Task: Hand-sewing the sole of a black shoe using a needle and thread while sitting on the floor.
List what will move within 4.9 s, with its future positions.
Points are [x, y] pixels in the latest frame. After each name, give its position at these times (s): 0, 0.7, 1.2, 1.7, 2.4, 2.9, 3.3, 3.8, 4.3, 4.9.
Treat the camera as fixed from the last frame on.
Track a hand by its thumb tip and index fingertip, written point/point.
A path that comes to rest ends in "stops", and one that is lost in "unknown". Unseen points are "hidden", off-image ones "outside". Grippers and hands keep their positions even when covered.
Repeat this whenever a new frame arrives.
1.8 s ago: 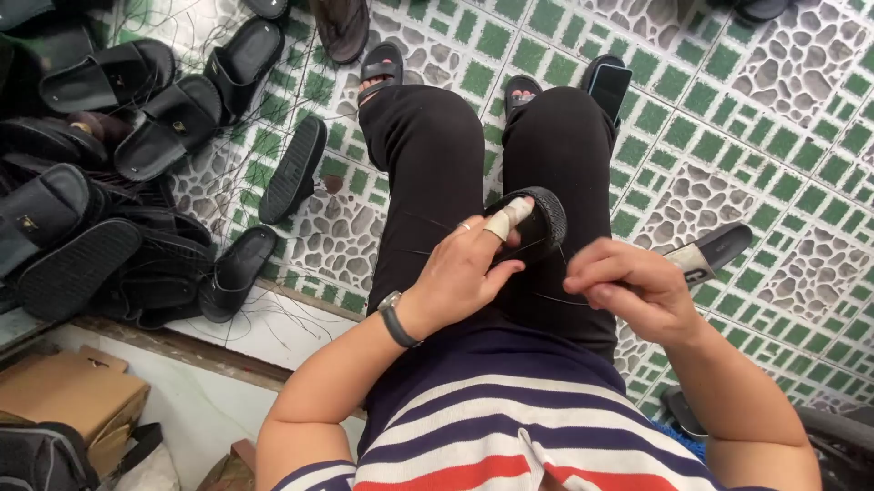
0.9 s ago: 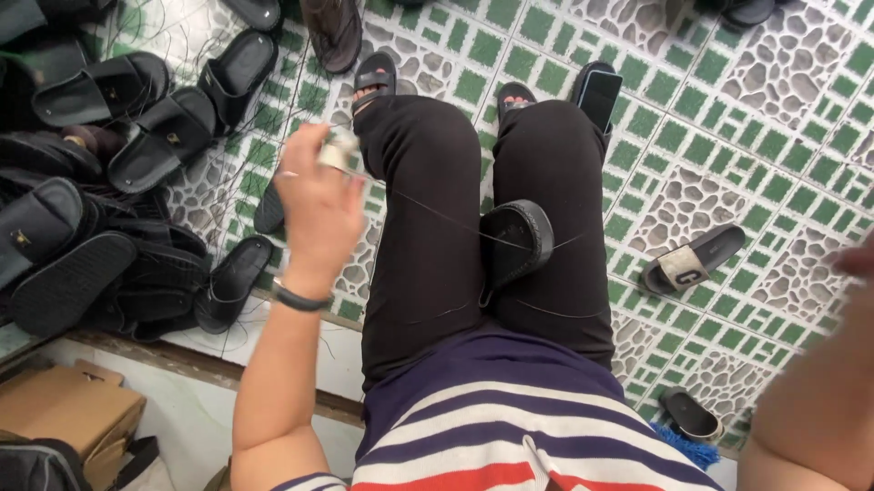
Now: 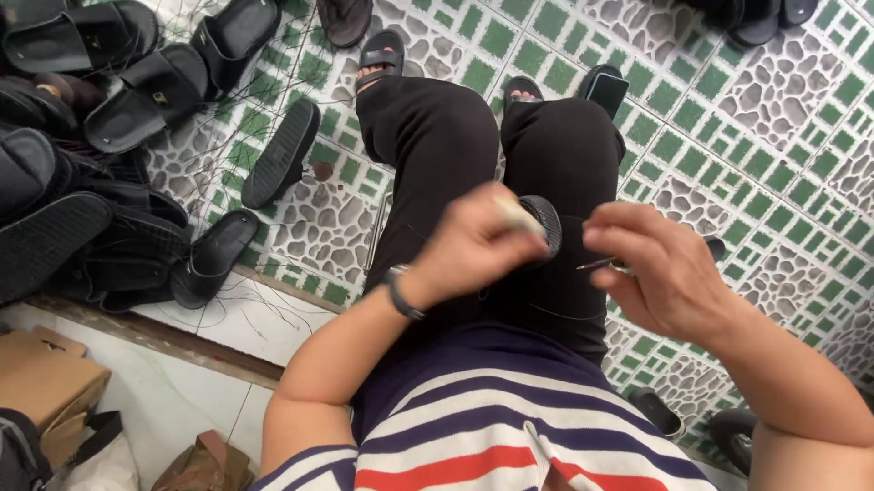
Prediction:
black slide sandal: [539, 229] [540, 240] [521, 232] [518, 225] [525, 271] [549, 236] [545, 207] [526, 222] [547, 229] [552, 231]
wooden-handled sewing awl: [612, 262] [666, 272] [590, 261] [661, 262] [582, 306] [600, 265] [616, 231] [612, 236] [674, 242] [682, 240]
black sewing thread: [568, 218] [434, 209] [450, 219] [579, 257] [522, 292] [590, 236] [600, 193] [480, 209] [449, 214] [443, 208]
left hand: [541, 246]/[540, 244] [543, 270]/[535, 226] [536, 288]/[550, 282] [531, 272]/[544, 244] [507, 299]/[500, 264] [491, 222]/[505, 163] [526, 190]/[553, 230] [444, 162]/[440, 152] [546, 261]/[537, 216] [552, 266]/[547, 223]
right hand: [589, 274]/[594, 233] [618, 270]/[573, 234] [583, 267]/[573, 238] [699, 288]/[656, 241] [547, 320]/[563, 320] [667, 242]/[675, 199] [585, 221]/[551, 209] [596, 236]/[593, 227] [616, 256]/[576, 225] [619, 262]/[581, 226]

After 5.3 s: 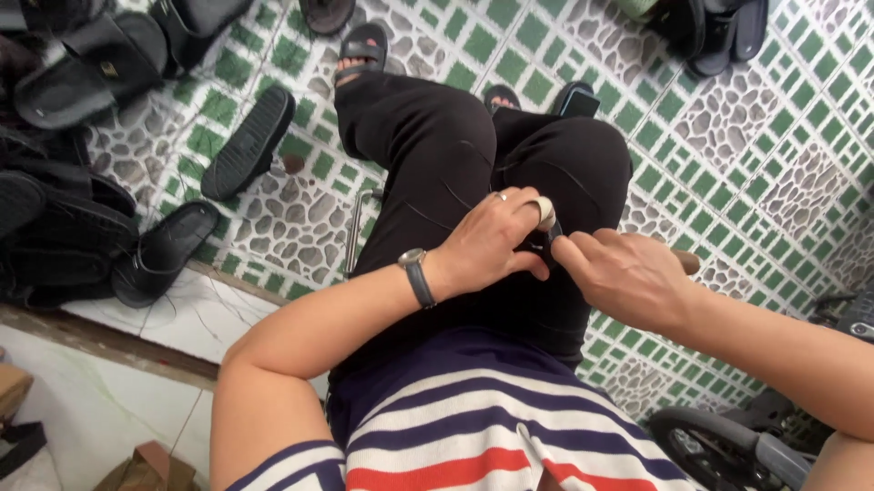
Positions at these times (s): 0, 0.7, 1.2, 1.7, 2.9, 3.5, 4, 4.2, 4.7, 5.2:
black slide sandal: [545, 237] [542, 234] [542, 235] [534, 245] [524, 235] [524, 235] [526, 234] [523, 232] [508, 235] [524, 241]
wooden-handled sewing awl: [628, 256] [587, 254] [583, 254] [576, 268] [628, 254] [611, 255] [598, 255] [598, 235] [576, 238] [645, 247]
black sewing thread: [444, 211] [451, 218] [454, 221] [526, 268] [532, 240] [453, 213] [515, 243] [516, 225] [433, 209] [437, 220]
left hand: [551, 284]/[534, 230] [526, 258]/[530, 222] [532, 260]/[530, 215] [527, 277]/[531, 227] [513, 246]/[496, 223] [227, 163]/[209, 148] [510, 249]/[480, 258] [508, 189]/[520, 197] [326, 143]/[314, 130] [532, 273]/[519, 236]
right hand: [591, 255]/[554, 232] [576, 260]/[565, 238] [576, 261]/[565, 240] [577, 277]/[565, 251] [595, 242]/[590, 241] [712, 246]/[702, 227] [574, 236]/[554, 218] [573, 228]/[541, 217] [569, 240]/[551, 219] [593, 267]/[553, 237]

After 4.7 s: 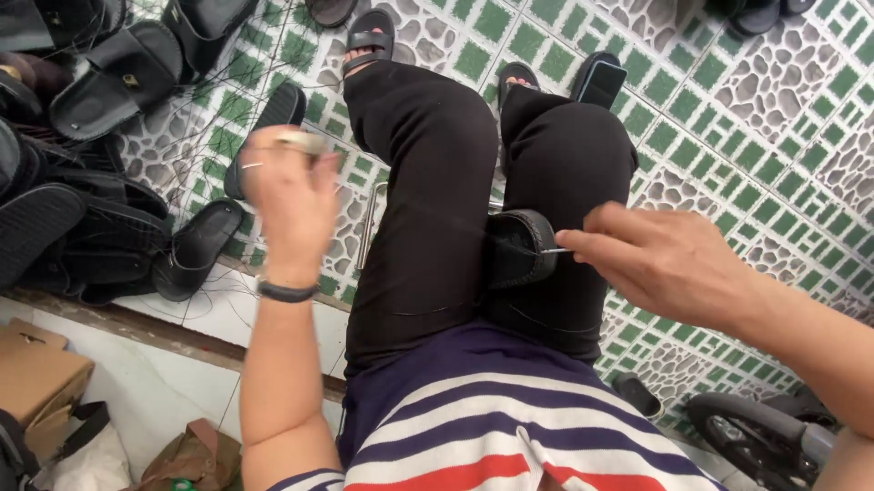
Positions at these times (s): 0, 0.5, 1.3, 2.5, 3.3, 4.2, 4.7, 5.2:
black slide sandal: [520, 247] [539, 252] [489, 214] [547, 225] [544, 220] [550, 234] [534, 219] [548, 240]
wooden-handled sewing awl: [594, 250] [675, 258] [639, 287] [611, 277] [629, 310] [625, 321] [806, 318] [635, 292]
black sewing thread: [444, 218] [446, 233] [449, 241] [456, 251] [581, 277] [555, 302] [487, 202] [625, 270]
left hand: [332, 158]/[319, 146] [546, 287]/[532, 249] [576, 296]/[585, 270] [554, 266]/[562, 241] [533, 283]/[538, 231] [547, 328]/[568, 275] [361, 145]/[355, 142] [560, 311]/[561, 324]
right hand: [587, 252]/[567, 230] [616, 277]/[572, 245] [613, 291]/[606, 260] [585, 276]/[586, 252] [592, 312]/[586, 305] [598, 310]/[585, 316] [759, 323]/[764, 306] [596, 274]/[569, 250]

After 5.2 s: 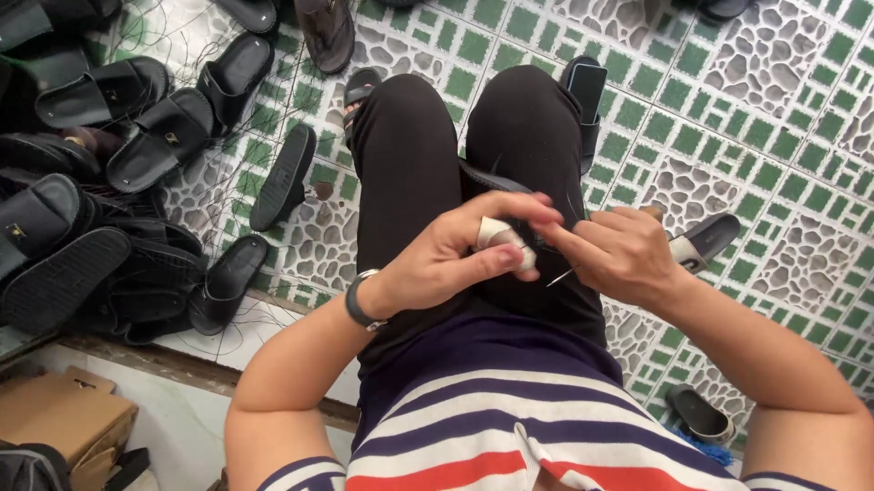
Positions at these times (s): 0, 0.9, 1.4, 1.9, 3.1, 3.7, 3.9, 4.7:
wooden-handled sewing awl: [605, 248] [582, 237] [610, 246] [599, 246] [619, 243] [575, 230] [566, 230] [603, 272]
black sewing thread: [568, 211] [396, 204] [404, 214] [434, 214] [405, 214] [413, 223] [401, 223] [524, 263]
left hand: [515, 257]/[523, 275] [471, 234]/[477, 200] [537, 262]/[518, 214] [516, 257]/[534, 245] [535, 259]/[508, 219] [512, 259]/[509, 246] [499, 233]/[506, 208] [520, 269]/[515, 221]
right hand: [566, 238]/[537, 219] [580, 236]/[548, 218] [567, 238]/[544, 220] [558, 246]/[552, 217] [576, 241]/[535, 218] [550, 235]/[545, 206] [550, 236]/[538, 209] [561, 272]/[548, 268]

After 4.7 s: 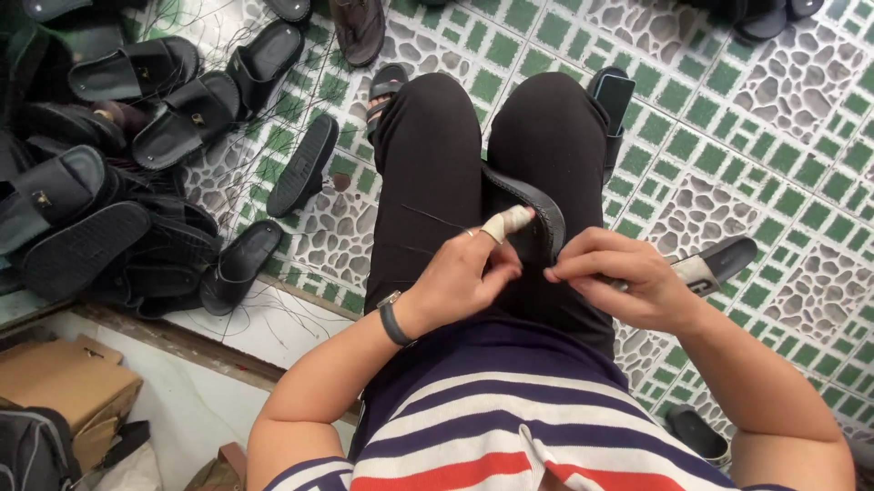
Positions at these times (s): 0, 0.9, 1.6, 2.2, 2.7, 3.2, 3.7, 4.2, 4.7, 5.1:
black slide sandal: [527, 218] [517, 222] [511, 219] [519, 223] [511, 214] [506, 207] [509, 214] [515, 214] [504, 221] [502, 218]
wooden-handled sewing awl: [612, 282] [596, 263] [595, 245] [664, 253] [580, 245] [653, 261] [608, 264] [637, 267] [610, 255] [593, 247]
black sewing thread: [533, 270] [519, 251] [448, 204] [427, 212] [454, 213] [447, 211] [548, 256] [578, 237] [457, 230] [523, 160]
left hand: [529, 276]/[525, 227] [508, 261]/[509, 273] [339, 162]/[325, 143] [531, 262]/[519, 227] [523, 280]/[531, 268] [542, 255]/[535, 238] [505, 269]/[510, 202] [549, 235]/[527, 215] [356, 193]/[332, 155] [491, 229]/[505, 258]
right hand: [569, 280]/[556, 276] [577, 238]/[554, 231] [589, 243]/[563, 227] [605, 259]/[563, 230] [569, 250]/[562, 226] [643, 264]/[584, 227] [571, 275]/[564, 276] [664, 263]/[670, 276] [595, 287]/[586, 252] [567, 227]/[536, 212]

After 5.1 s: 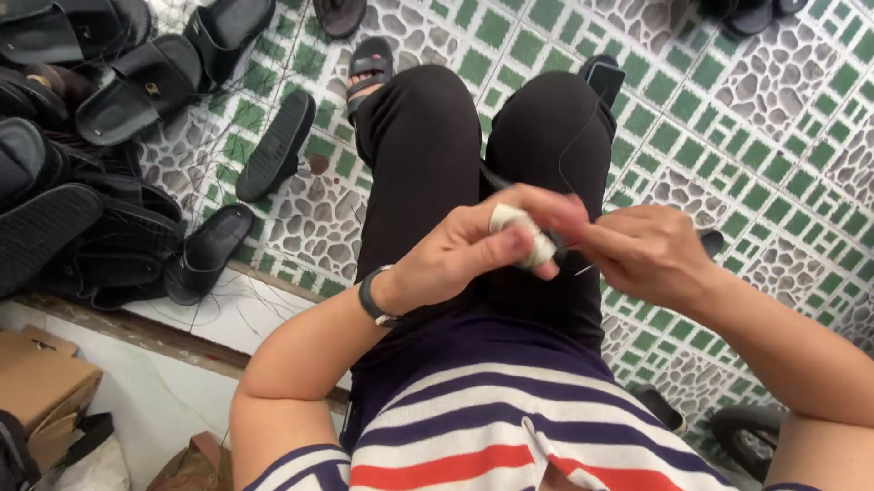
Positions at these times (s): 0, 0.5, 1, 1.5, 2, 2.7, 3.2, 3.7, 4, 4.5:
black slide sandal: [526, 225] [527, 221] [528, 228] [497, 228] [533, 231] [530, 235] [534, 228] [531, 221] [536, 226] [526, 225]
wooden-handled sewing awl: [612, 259] [626, 264] [671, 247] [621, 299] [607, 299] [612, 307] [607, 316] [612, 288] [603, 311] [774, 312]
black sewing thread: [563, 170] [571, 240] [419, 222] [418, 254] [452, 230] [470, 222] [563, 293] [565, 276] [555, 302] [468, 222]
left hand: [522, 243]/[532, 272] [513, 240]/[512, 232] [537, 275]/[522, 229] [547, 317]/[533, 271] [575, 298]/[552, 295] [569, 303]/[543, 296] [557, 302]/[549, 260] [573, 290]/[553, 267] [549, 303]/[551, 257] [414, 187]/[419, 187]
right hand: [585, 234]/[556, 218] [595, 276]/[587, 220] [613, 263]/[568, 234] [574, 298]/[574, 292] [583, 296]/[586, 280] [594, 300]/[572, 266] [576, 317]/[570, 314] [581, 283]/[577, 281] [584, 301]/[568, 302] [755, 309]/[777, 300]

